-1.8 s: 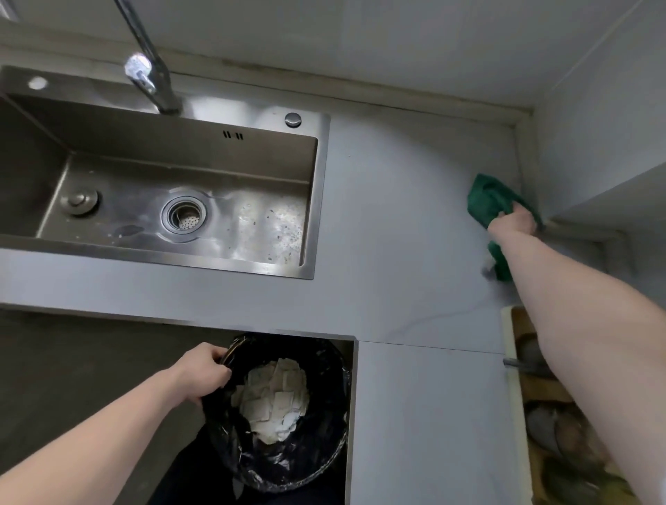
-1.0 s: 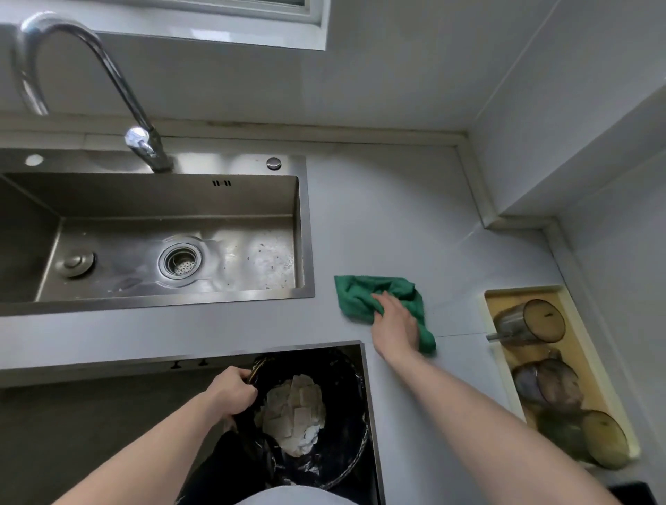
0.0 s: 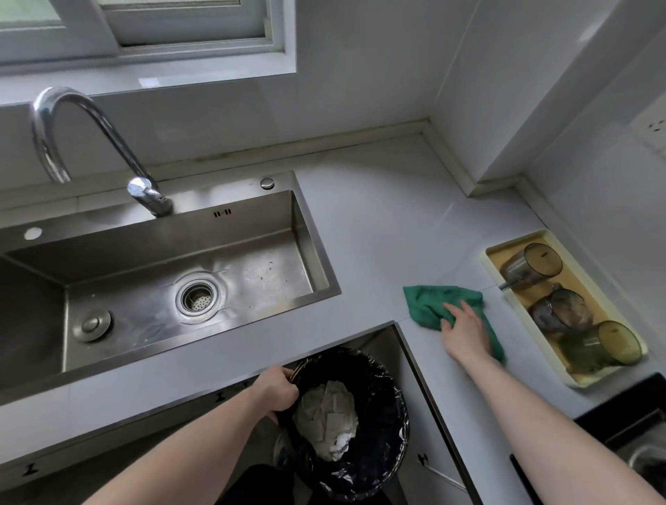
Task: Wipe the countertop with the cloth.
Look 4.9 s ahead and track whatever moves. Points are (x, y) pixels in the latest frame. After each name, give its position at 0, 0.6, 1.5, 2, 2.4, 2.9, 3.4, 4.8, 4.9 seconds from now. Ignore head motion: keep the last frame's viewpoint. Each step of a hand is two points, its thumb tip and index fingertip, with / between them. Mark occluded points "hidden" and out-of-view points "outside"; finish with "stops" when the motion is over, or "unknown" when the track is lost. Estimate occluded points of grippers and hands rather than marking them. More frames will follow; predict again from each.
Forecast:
green cleaning cloth: (447, 309) (425, 331) (428, 381) (531, 423) (381, 444) outside outside outside outside
trash bin with black liner: (341, 422) (357, 414) (363, 430) (370, 446) (376, 466) outside outside outside outside
left hand: (286, 394)/(304, 396) (303, 390)/(319, 390) (316, 396)/(333, 395) (321, 404)/(337, 407) (328, 423)/(344, 423) (357, 490)/(371, 490) outside outside outside
right hand: (442, 321)/(446, 303) (408, 345)/(400, 324) (411, 394)/(410, 366) (519, 434)/(531, 418) (396, 447)/(401, 422) outside outside outside outside

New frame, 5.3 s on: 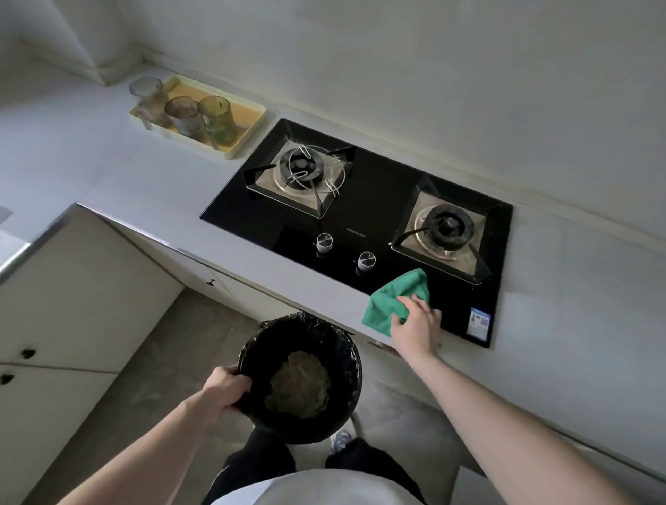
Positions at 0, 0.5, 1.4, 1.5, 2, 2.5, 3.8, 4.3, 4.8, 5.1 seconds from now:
green cleaning cloth: (398, 300) (284, 269) (337, 353) (370, 333) (453, 328) (470, 304) (636, 329) (600, 307) (564, 350) (515, 404)
trash bin with black liner: (299, 378) (268, 370) (292, 390) (300, 394) (360, 410) (398, 427) (442, 452) (463, 458) (474, 462) (476, 464)
left hand: (244, 393)/(256, 385) (209, 384)/(223, 376) (237, 384)/(251, 379) (246, 387)/(261, 380) (306, 413)/(316, 404) (344, 436)/(351, 427) (390, 451)/(400, 442) (410, 459)/(421, 450) (418, 457)/(430, 448) (421, 454)/(429, 443)
right hand: (395, 320)/(397, 302) (294, 278)/(291, 259) (349, 359)/(346, 336) (382, 343)/(382, 321) (466, 347)/(458, 325) (470, 312)/(468, 293) (650, 332)/(654, 323) (581, 318)/(584, 307) (551, 366)/(549, 351) (517, 424)/(507, 406)

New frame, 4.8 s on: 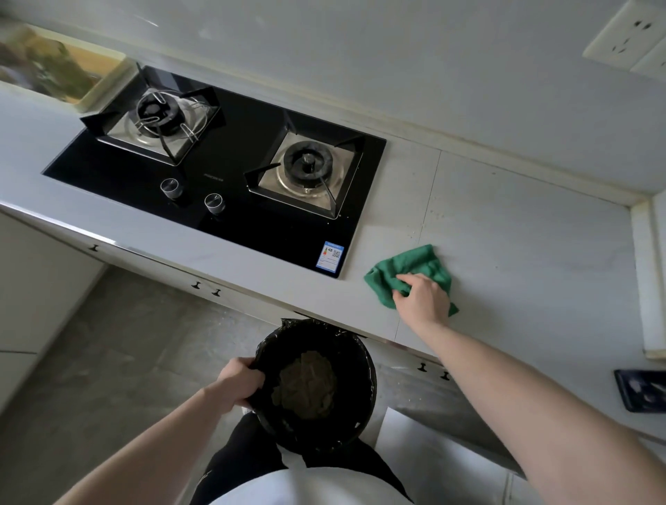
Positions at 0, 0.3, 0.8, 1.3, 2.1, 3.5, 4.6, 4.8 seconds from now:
green cleaning cloth: (408, 274) (342, 326) (405, 266) (335, 306) (441, 205) (372, 276) (396, 224) (421, 187)
left hand: (252, 385)/(269, 377) (254, 382)/(271, 373) (247, 380)/(267, 369) (247, 378)/(266, 368) (247, 375)/(266, 366) (251, 379)/(271, 369) (248, 371)/(271, 362) (247, 366)/(271, 357)
right hand: (395, 291)/(397, 277) (339, 343)/(336, 329) (413, 272)/(416, 253) (334, 323)/(335, 301) (446, 214)/(450, 202) (382, 275)/(384, 259) (406, 225)/(409, 218) (431, 196)/(433, 186)

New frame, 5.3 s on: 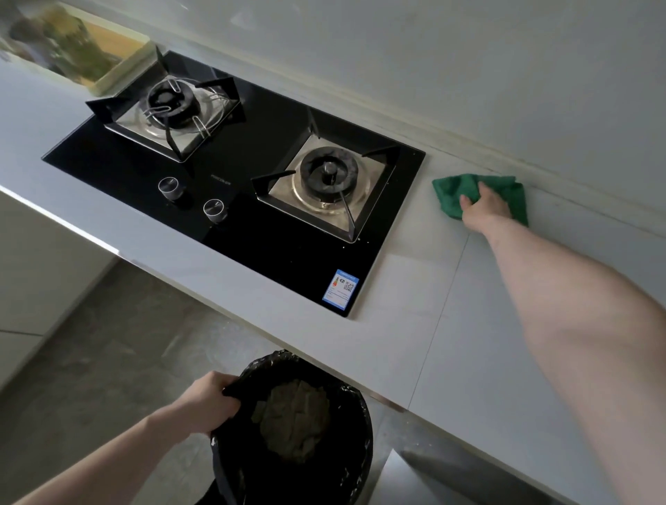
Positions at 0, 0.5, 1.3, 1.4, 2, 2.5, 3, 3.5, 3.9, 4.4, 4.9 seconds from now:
green cleaning cloth: (478, 195) (447, 234) (390, 326) (429, 305) (305, 428) (375, 361) (461, 334) (576, 328) (487, 349) (333, 434) (453, 363)
trash bin with black liner: (292, 432) (296, 436) (300, 448) (302, 449) (305, 446) (304, 453) (302, 453) (308, 458) (315, 458) (309, 460) (314, 466)
left hand: (226, 411)/(241, 407) (225, 421)/(245, 417) (224, 430)/(254, 419) (226, 429)/(255, 419) (229, 435)/(254, 424) (225, 437)/(254, 423) (225, 435)/(250, 427) (238, 432)/(259, 425) (242, 435)/(265, 428) (237, 441)/(261, 434) (237, 445)/(263, 437)
right hand: (461, 197)/(481, 186) (423, 250)/(433, 230) (398, 343)/(401, 318) (435, 324)/(443, 301) (313, 431)/(310, 402) (381, 372)/(383, 346) (474, 330)/(476, 315) (559, 336)/(576, 322) (468, 364)/(473, 344) (352, 449)/(351, 424) (434, 373)/(462, 350)

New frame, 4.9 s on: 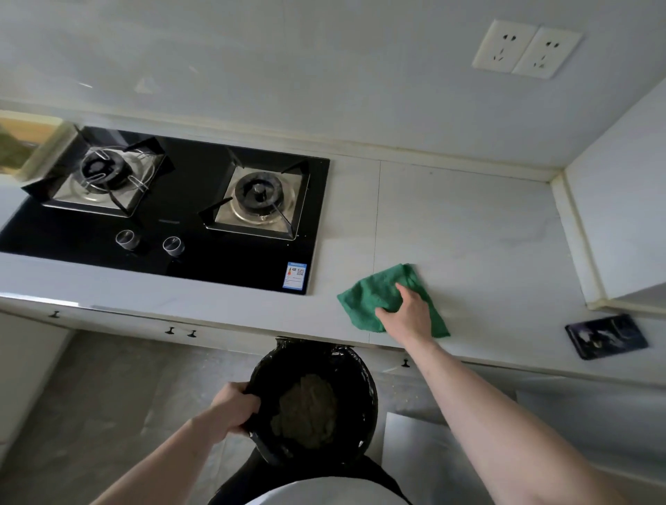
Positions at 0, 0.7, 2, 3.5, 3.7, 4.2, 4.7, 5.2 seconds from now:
green cleaning cloth: (388, 299) (331, 315) (416, 266) (375, 190) (366, 219) (324, 338) (375, 258) (321, 356)
trash bin with black liner: (312, 406) (294, 411) (321, 399) (307, 398) (310, 403) (316, 406) stops
left hand: (249, 412)/(267, 402) (231, 402)/(252, 396) (261, 413)/(276, 400) (251, 406)/(261, 398) (251, 407)/(262, 400) (260, 407)/(274, 397) stops
right hand: (377, 309)/(393, 289) (338, 319)/(339, 309) (418, 273)/(417, 260) (372, 200)/(369, 188) (363, 230)/(358, 217) (326, 349)/(318, 338) (384, 265)/(383, 249) (335, 364)/(325, 353)

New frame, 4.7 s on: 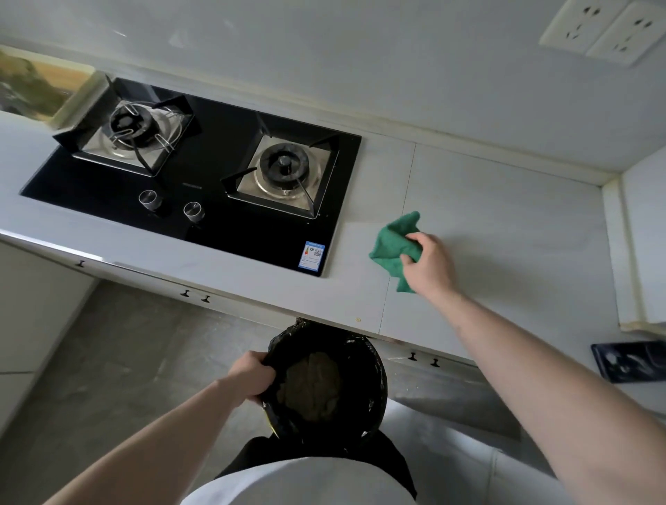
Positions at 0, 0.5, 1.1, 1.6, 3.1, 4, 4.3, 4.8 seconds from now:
green cleaning cloth: (399, 248) (330, 341) (359, 328) (398, 281) (538, 214) (385, 256) (422, 178) (413, 212)
trash bin with black liner: (323, 386) (321, 388) (322, 386) (320, 384) (330, 394) (343, 387) (340, 384) (330, 383)
left hand: (262, 377)/(282, 372) (262, 377)/(282, 371) (260, 374)/(281, 371) (257, 373)/(278, 370) (278, 393)/(286, 382) (286, 374)/(301, 369) (282, 375)/(299, 369) (273, 374)/(289, 368)
right hand: (406, 257)/(408, 239) (344, 350)/(335, 338) (364, 341)/(363, 327) (407, 289)/(408, 281) (532, 225)/(547, 212) (398, 274)/(378, 251) (434, 190)/(436, 171) (415, 229)/(417, 211)

